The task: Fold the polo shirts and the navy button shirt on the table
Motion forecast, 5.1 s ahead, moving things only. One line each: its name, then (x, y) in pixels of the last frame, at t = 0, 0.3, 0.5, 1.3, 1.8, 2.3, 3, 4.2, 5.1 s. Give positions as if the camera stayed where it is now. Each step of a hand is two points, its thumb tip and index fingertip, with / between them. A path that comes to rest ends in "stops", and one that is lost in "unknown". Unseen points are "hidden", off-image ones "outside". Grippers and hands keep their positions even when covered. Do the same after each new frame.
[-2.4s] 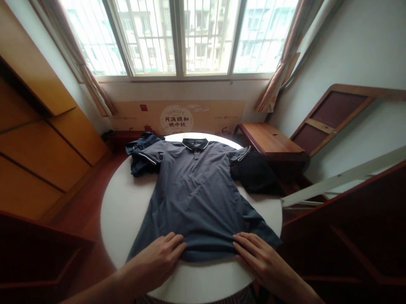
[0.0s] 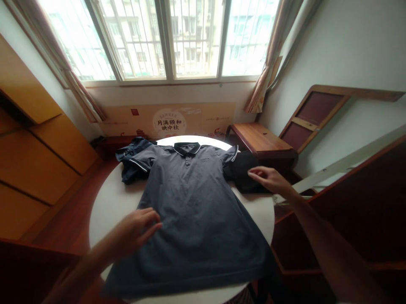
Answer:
left hand: (160, 223)/(157, 228) (182, 204)/(184, 195) stops
right hand: (246, 173)/(247, 173) (230, 144)/(233, 142) (225, 144)/(225, 142) (225, 146)/(225, 143) (209, 149)/(217, 148) (214, 142)/(217, 142) (197, 145)/(199, 143) unknown

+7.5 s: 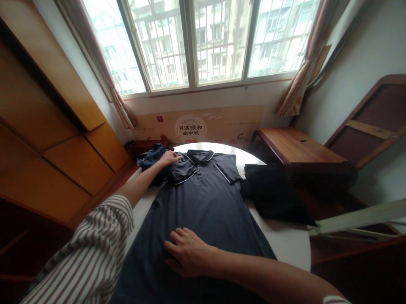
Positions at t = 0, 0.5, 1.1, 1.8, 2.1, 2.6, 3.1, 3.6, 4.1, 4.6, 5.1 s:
gray polo shirt with white trim: (199, 211) (199, 211) (198, 211) (198, 210) (199, 211) (197, 213) (195, 217) (194, 218) stops
left hand: (181, 159)/(178, 159) (180, 162)/(179, 158) (183, 160)/(183, 156) (174, 155)/(170, 157) (170, 159)/(169, 162) (165, 167)/(166, 168) outside outside/(161, 302) (143, 293)/(158, 285) outside/(173, 284) (116, 303)/(141, 288)
right hand: (167, 267)/(169, 251) (167, 267)/(170, 251) (167, 267)/(170, 251) (167, 267)/(170, 252) (162, 296)/(161, 255) outside outside outside (189, 302)/(191, 298) (196, 299)/(186, 292) outside/(193, 298)

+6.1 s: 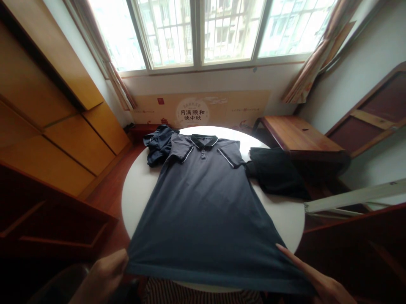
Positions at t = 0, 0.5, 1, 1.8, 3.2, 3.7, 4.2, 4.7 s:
gray polo shirt with white trim: (204, 194) (203, 193) (203, 193) (204, 193) (180, 185) (183, 187) (183, 185) (215, 174)
left hand: (129, 263)/(122, 274) (137, 269)/(134, 270) (153, 268)/(143, 274) (264, 264)/(276, 268) (124, 263)/(138, 238) (164, 193)/(162, 190) (165, 217)/(166, 218) (203, 197)/(206, 200)

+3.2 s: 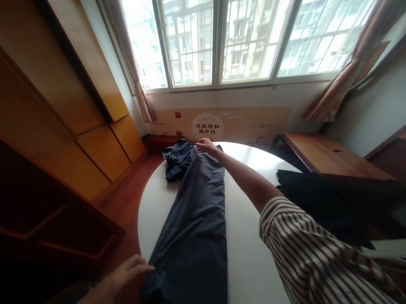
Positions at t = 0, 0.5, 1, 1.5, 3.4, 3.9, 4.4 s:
gray polo shirt with white trim: (200, 207) (201, 208) (201, 206) (241, 199) (252, 241) (227, 215) (227, 231)
left hand: (137, 301)/(154, 269) (183, 214)/(179, 209) (184, 245)/(183, 245) (229, 227)/(230, 229) (262, 176)/(260, 176) unknown
right hand: (196, 145)/(197, 145) (216, 152)/(218, 152) (214, 150)/(216, 149) unknown

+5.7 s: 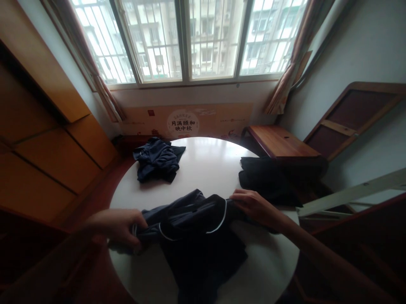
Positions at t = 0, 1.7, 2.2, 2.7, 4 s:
gray polo shirt with white trim: (198, 236) (204, 202) (205, 200) (206, 202) (196, 206)

